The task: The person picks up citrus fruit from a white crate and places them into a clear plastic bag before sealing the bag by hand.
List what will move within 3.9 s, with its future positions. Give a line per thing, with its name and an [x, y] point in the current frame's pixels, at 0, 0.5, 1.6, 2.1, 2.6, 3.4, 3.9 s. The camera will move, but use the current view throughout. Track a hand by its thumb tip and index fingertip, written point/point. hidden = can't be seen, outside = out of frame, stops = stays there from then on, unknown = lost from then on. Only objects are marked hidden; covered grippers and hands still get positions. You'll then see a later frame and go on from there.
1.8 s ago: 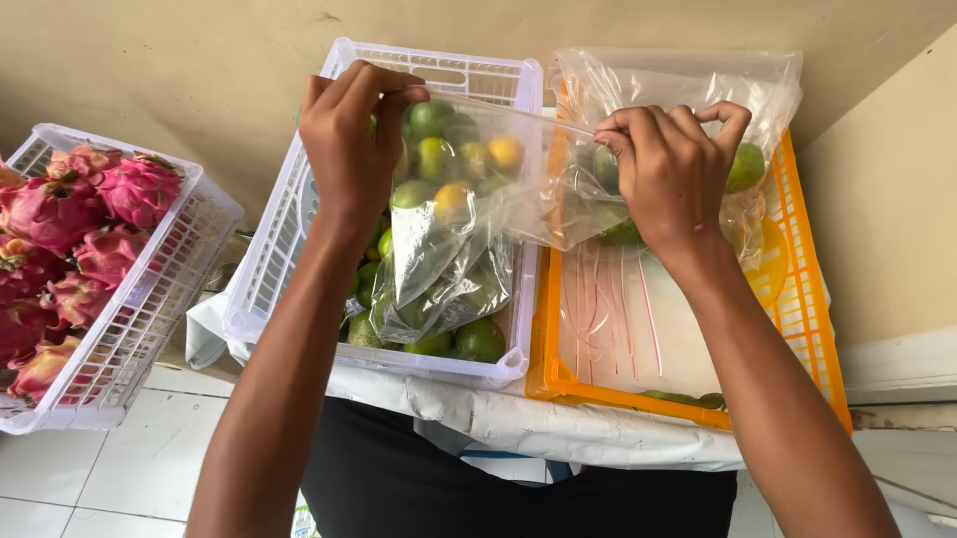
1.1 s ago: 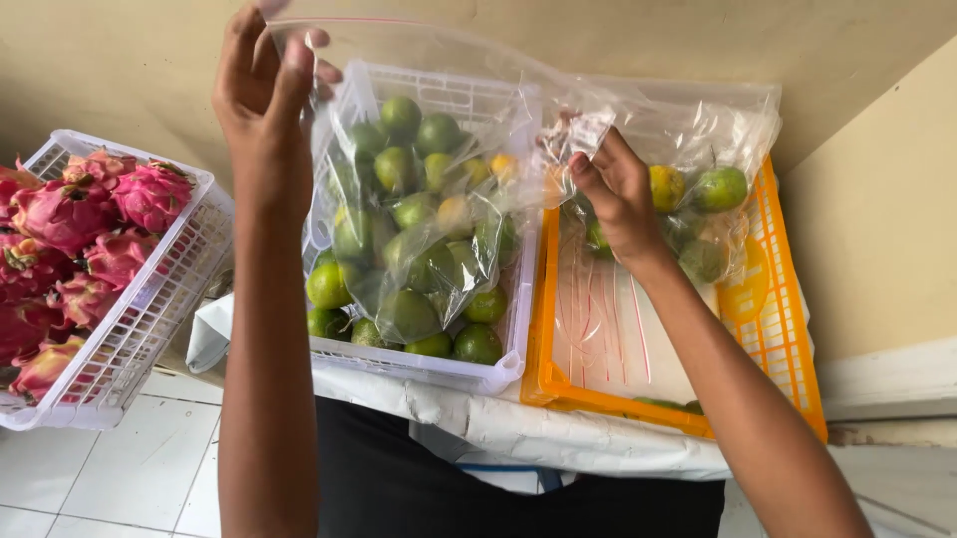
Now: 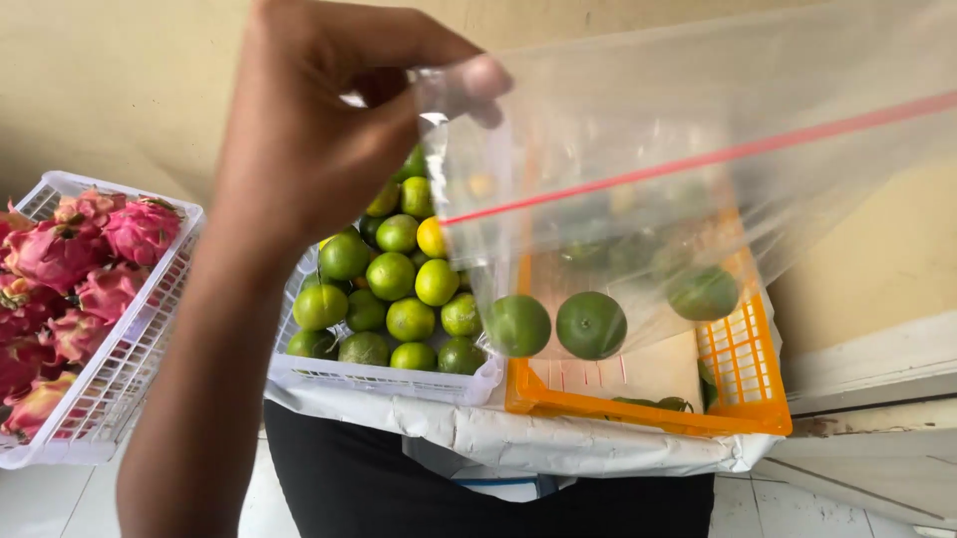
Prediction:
clear zip bag with three green citrus fruits: [636, 202] [633, 206] [680, 141] [649, 130] [636, 163] [630, 186] [627, 185]
left hand: [506, 77]/[503, 96] [590, 85]/[585, 134] outside/[616, 14] outside [617, 126]/[614, 92] [578, 79]/[542, 115] [540, 72]/[522, 107]

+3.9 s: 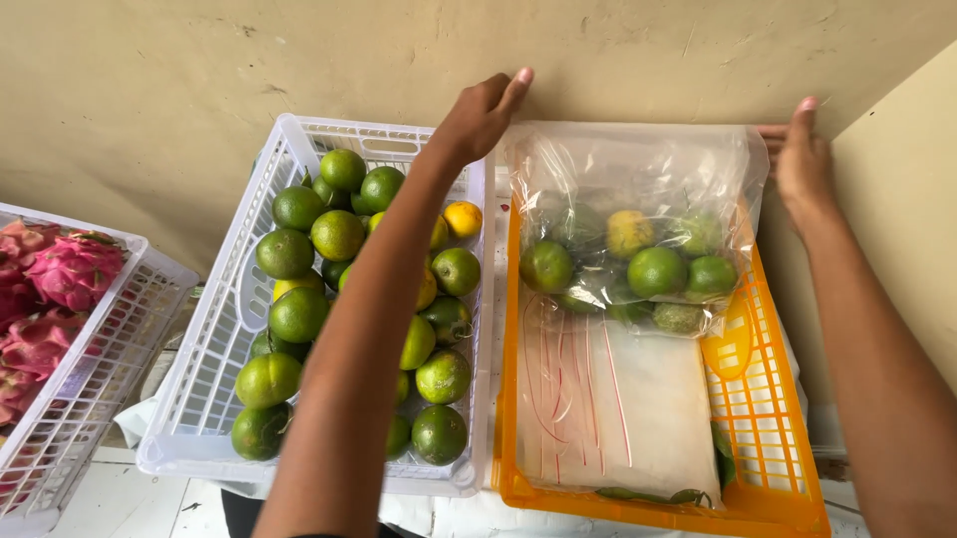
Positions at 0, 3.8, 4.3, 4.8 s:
empty clear zip bag with red seal: hidden [654, 166] [659, 286] [619, 282]
left hand: [530, 77]/[509, 116] [407, 148]/[393, 113] [523, 166]/[524, 185] [524, 176]/[529, 177]

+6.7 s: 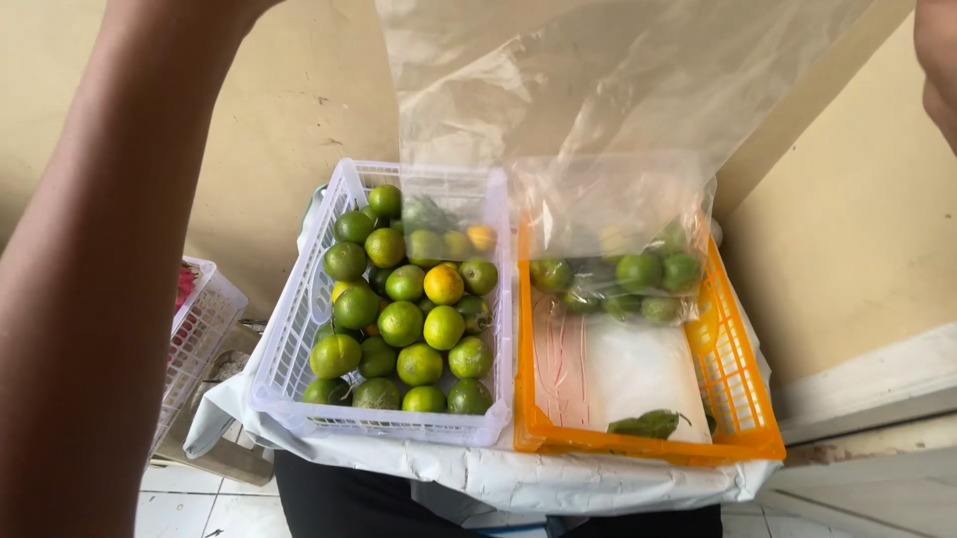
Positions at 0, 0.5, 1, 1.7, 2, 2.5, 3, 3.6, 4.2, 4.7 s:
empty clear zip bag with red seal: hidden [556, 157] [578, 181] [509, 329] [494, 314] [512, 288] [525, 290] [499, 230] [482, 189] [498, 211]

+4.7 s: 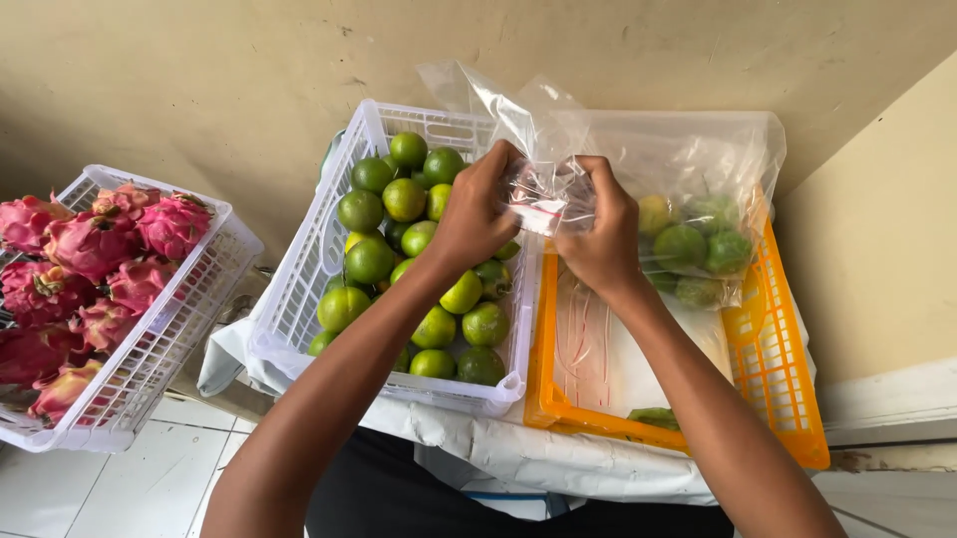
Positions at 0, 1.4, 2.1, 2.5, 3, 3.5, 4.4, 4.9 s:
empty clear zip bag with red seal: [535, 164] [541, 210] [546, 202] [551, 204] [555, 207] [555, 203] [565, 215] [566, 195]
left hand: [521, 198]/[521, 178] [501, 217]/[529, 174] [503, 213]/[537, 180] [514, 218]/[523, 194] [513, 221]/[526, 183] [508, 217]/[518, 187] [527, 227]/[544, 203] [533, 201]/[530, 183]
right hand: [553, 210]/[560, 178] [542, 215]/[561, 198] [542, 217]/[567, 205] [568, 200]/[580, 198] [559, 199]/[580, 202] [548, 192]/[582, 172] [554, 193]/[585, 227] [574, 185]/[606, 195]

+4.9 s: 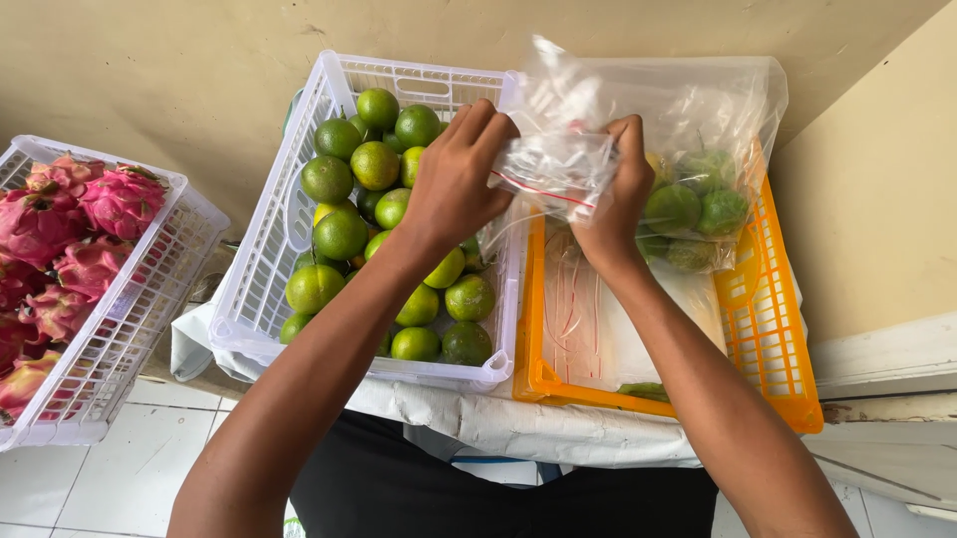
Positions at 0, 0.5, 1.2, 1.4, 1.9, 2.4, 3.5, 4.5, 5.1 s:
empty clear zip bag with red seal: [553, 154] [559, 153] [538, 156] [551, 153] [540, 157] [549, 157] [533, 164] [542, 155] [542, 146]
left hand: [517, 161]/[513, 141] [480, 184]/[545, 132] [494, 164]/[500, 132] [509, 175]/[499, 154] [488, 158]/[496, 138] [530, 182]/[517, 134] [493, 163]/[497, 133] [498, 164]/[487, 141] [512, 159]/[491, 131]
right hand: [562, 142]/[598, 153] [565, 164]/[588, 167] [520, 170]/[567, 157] [560, 163]/[591, 162] [538, 180]/[567, 138] [565, 159]/[594, 142] [556, 170]/[573, 143] [561, 146]/[593, 124] [526, 170]/[553, 157]

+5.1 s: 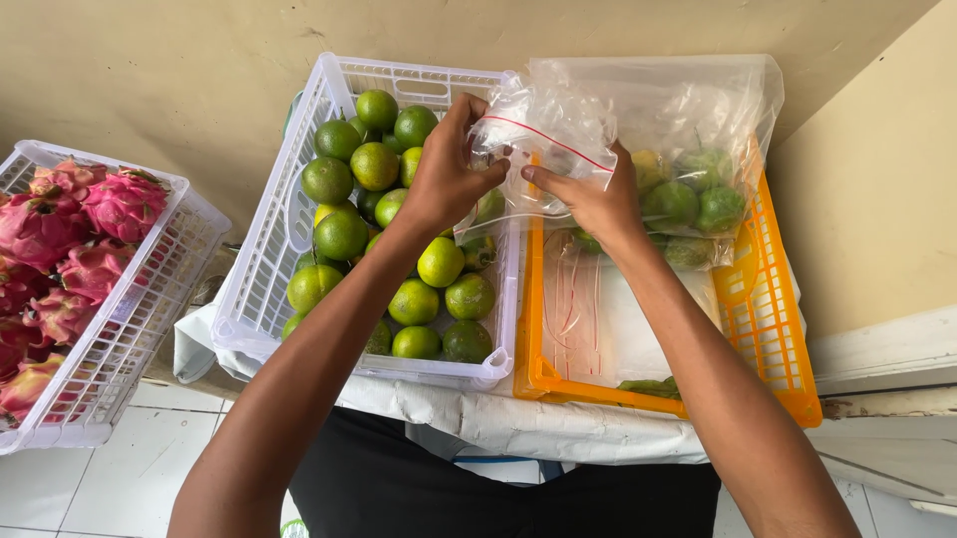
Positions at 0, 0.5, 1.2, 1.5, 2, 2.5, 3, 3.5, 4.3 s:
empty clear zip bag with red seal: [538, 146] [536, 149] [536, 155] [537, 160] [523, 160] [532, 155] [517, 171] [516, 163] [516, 146]
left hand: [509, 159]/[488, 131] [495, 162]/[481, 140] [496, 185]/[479, 141] [523, 175]/[481, 109] [500, 177]/[493, 150] [493, 167]/[486, 133] [448, 162]/[466, 129] [458, 144]/[463, 92] [483, 134]/[483, 134]
right hand: [523, 170]/[550, 157] [542, 178]/[554, 143] [546, 164]/[562, 140] [532, 163]/[563, 129] [550, 147]/[584, 97] [577, 156]/[592, 117] [562, 162]/[571, 130] [572, 140]/[608, 171] [554, 159]/[576, 151]

